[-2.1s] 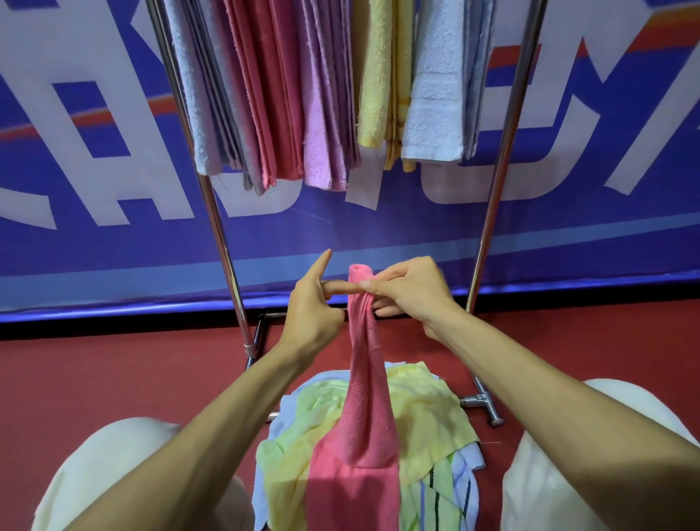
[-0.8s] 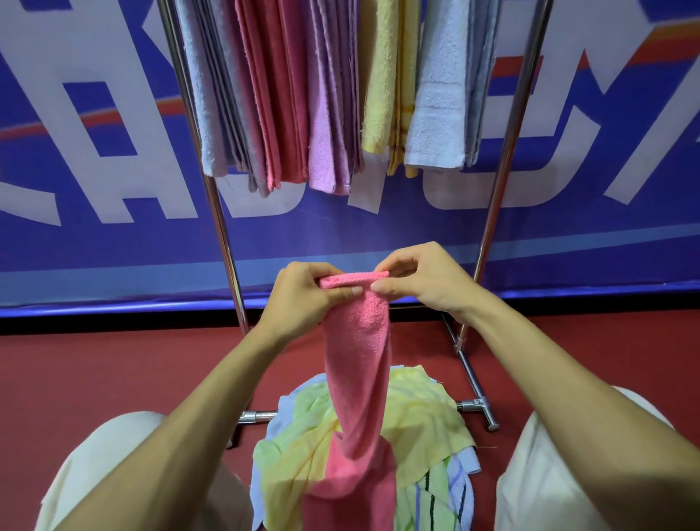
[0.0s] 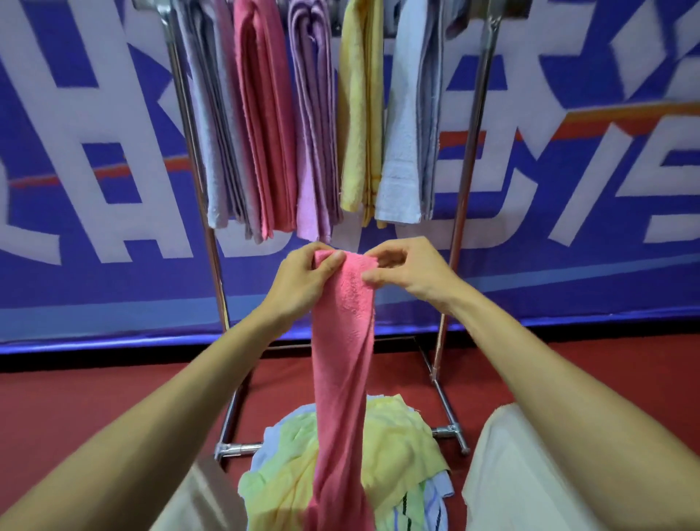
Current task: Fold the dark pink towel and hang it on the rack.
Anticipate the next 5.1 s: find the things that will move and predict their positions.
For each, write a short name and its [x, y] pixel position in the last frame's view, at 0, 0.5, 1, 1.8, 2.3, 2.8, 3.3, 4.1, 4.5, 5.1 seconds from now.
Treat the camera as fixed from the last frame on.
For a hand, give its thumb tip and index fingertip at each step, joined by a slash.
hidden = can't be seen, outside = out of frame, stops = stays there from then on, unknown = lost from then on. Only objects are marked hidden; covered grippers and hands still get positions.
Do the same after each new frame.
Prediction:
dark pink towel: [341, 400] [351, 308] [372, 257] [350, 288] [351, 298] [372, 285] [372, 289] [383, 273] [380, 279] [363, 286]
left hand: [341, 252]/[343, 262] [332, 114]/[320, 106] outside/[323, 9] [356, 22]/[326, 33] [345, 60]/[343, 47] [383, 40]/[383, 34] [382, 39]/[391, 25] [312, 2]/[308, 11] [280, 24]/[277, 39] [358, 39]/[365, 27]
right hand: [363, 281]/[362, 265] [367, 113]/[365, 105] outside [384, 53]/[375, 54] [375, 72]/[376, 70] [399, 28]/[396, 26] [398, 43]/[395, 41] [381, 118]/[353, 168] [378, 170]/[365, 186] [389, 44]/[391, 43]

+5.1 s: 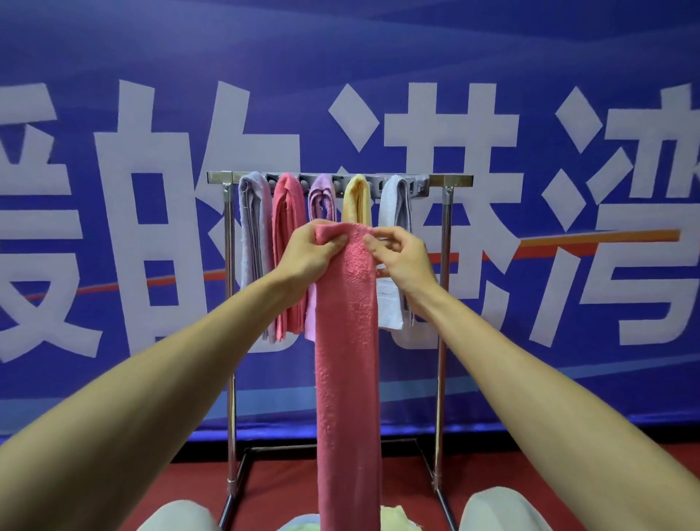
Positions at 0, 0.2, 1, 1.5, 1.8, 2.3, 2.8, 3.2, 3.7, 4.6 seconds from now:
dark pink towel: [348, 383] [341, 382] [335, 383] [339, 376] [333, 374] [337, 383] [325, 391] [337, 387] [326, 389] [324, 383]
left hand: [345, 235]/[350, 227] [345, 237]/[348, 218] [336, 233]/[337, 224] [332, 238]/[318, 251] [327, 242]/[310, 249] [327, 251]/[314, 258] [296, 269]/[292, 261] [305, 247]/[295, 249] [304, 239]/[299, 243] [270, 231]/[281, 230]
right hand: [362, 237]/[365, 233] [354, 235]/[355, 230] [347, 240]/[348, 236] [355, 224]/[351, 217] [364, 229]/[358, 223] [383, 252]/[377, 250] [379, 263]/[378, 260] [384, 242]/[383, 247] [381, 256]/[377, 256] [376, 234]/[373, 233]

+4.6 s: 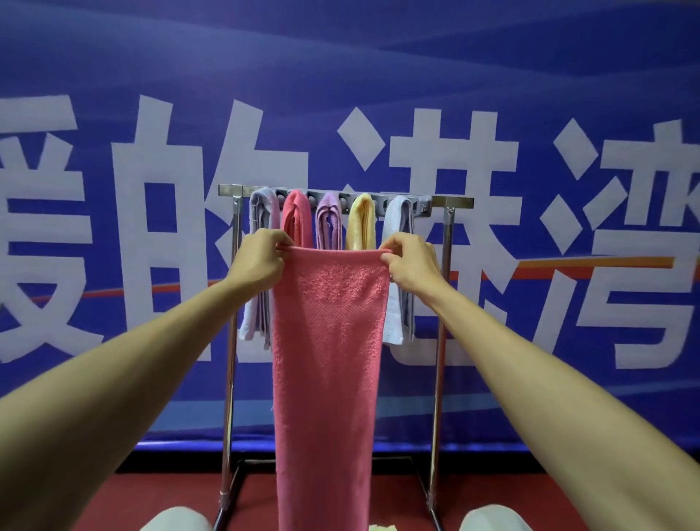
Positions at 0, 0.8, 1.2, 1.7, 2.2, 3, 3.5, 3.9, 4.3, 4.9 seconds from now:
dark pink towel: [326, 394] [377, 406] [357, 413] [353, 410] [352, 417] [350, 419] [359, 415] [351, 408] [353, 412] [363, 386]
left hand: [280, 245]/[291, 245] [363, 317]/[374, 295] [363, 311]/[346, 315] [349, 287]/[338, 298] [366, 297]/[343, 296] [355, 287]/[339, 287] [352, 285]/[350, 271] [350, 272]/[344, 249] [362, 278]/[366, 268] [355, 235]/[362, 233]
right hand: [381, 252]/[378, 251] [370, 273]/[361, 277] [376, 279]/[368, 286] [379, 277]/[373, 277] [371, 295]/[365, 290] [372, 292]/[368, 287] [379, 288]/[377, 282] [371, 278]/[369, 269] [373, 273]/[366, 265] [386, 250]/[364, 278]

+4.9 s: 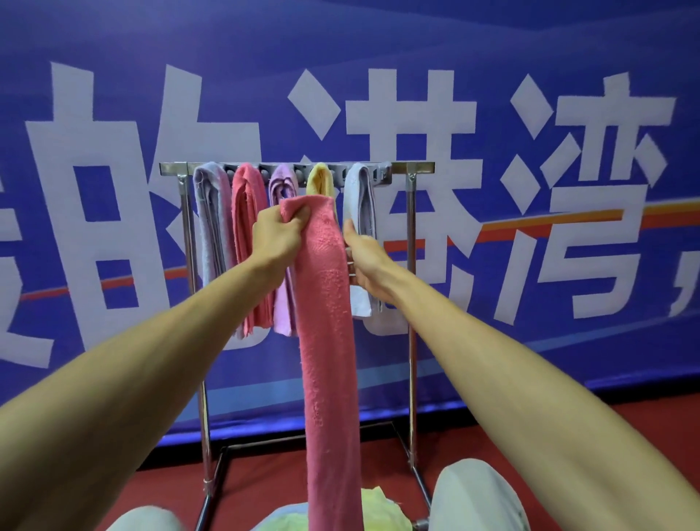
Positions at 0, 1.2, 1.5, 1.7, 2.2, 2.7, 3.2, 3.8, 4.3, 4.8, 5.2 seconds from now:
dark pink towel: [328, 361] [324, 379] [314, 354] [309, 322] [321, 296] [351, 260] [377, 262] [391, 253] [420, 243] [387, 241] [384, 250]
left hand: [306, 205]/[315, 203] [257, 277]/[268, 266] [309, 278]/[319, 292] [266, 251]/[300, 288] [303, 266]/[305, 268] [352, 208]/[362, 227] [398, 183]/[396, 211] [388, 220]/[400, 231] [397, 159]/[406, 164] [373, 167]/[379, 173] [380, 184]/[386, 195]
right hand: [341, 219]/[321, 251] [316, 267]/[306, 264] [312, 227]/[307, 222] [310, 242]/[312, 212] [325, 238]/[334, 225] [383, 229]/[399, 241] [390, 205]/[370, 219] [425, 174]/[421, 189] [426, 159]/[426, 169] [393, 167]/[387, 173] [395, 191]/[393, 198]

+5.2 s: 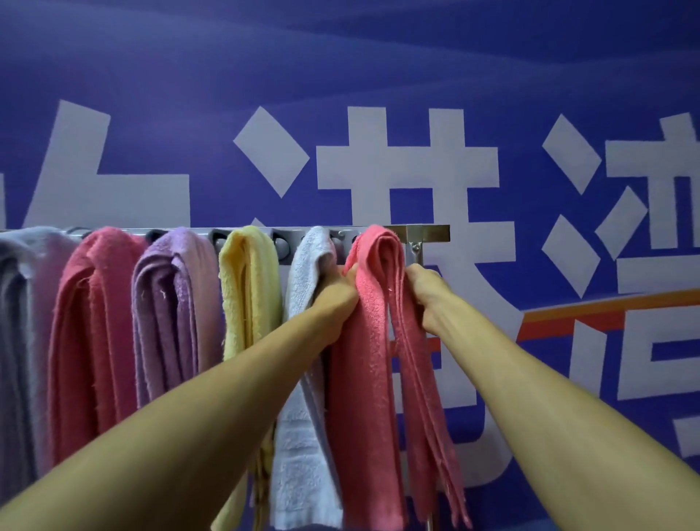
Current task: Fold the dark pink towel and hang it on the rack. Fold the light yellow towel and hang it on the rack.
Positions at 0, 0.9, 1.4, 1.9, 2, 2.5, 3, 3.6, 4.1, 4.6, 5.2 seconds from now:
dark pink towel: [374, 372] outside stops
left hand: [362, 260]/[373, 278] outside outside outside outside outside outside outside outside outside outside
right hand: [388, 271]/[386, 283] [387, 509]/[375, 497] outside outside outside outside outside outside outside outside outside

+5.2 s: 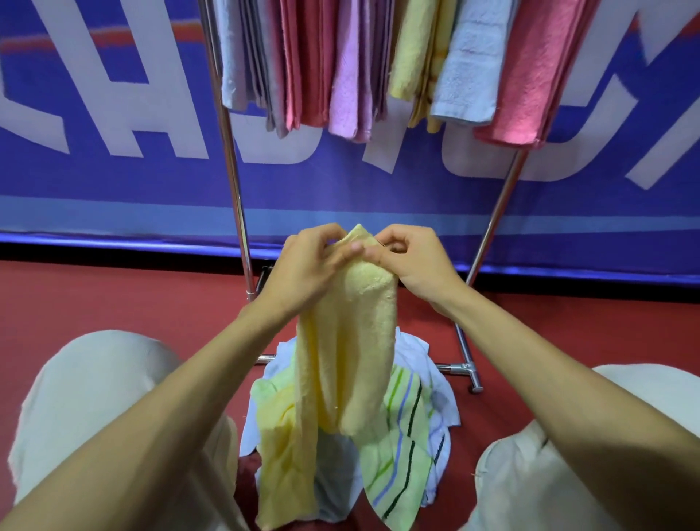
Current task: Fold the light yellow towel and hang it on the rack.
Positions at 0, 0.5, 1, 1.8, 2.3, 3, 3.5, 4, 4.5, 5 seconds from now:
light yellow towel: [334, 372] [320, 350] [295, 332] [315, 360] [330, 361] [334, 357] [303, 335] [320, 344] [336, 317] [430, 147]
left hand: [361, 239]/[352, 256] [313, 188]/[318, 211] [207, 207]/[219, 205] [314, 238]/[321, 240] [346, 253]/[358, 247] [348, 237]/[359, 238] [263, 204]/[276, 211] [272, 202]/[273, 206] [294, 130]/[276, 131] outside
right hand: [358, 251]/[366, 254] [336, 279]/[359, 294] [361, 296]/[378, 310] [362, 268]/[349, 251] [349, 243]/[363, 256] [350, 246]/[362, 258] [357, 256]/[382, 272] [383, 231]/[385, 219] [416, 141]/[420, 134] outside

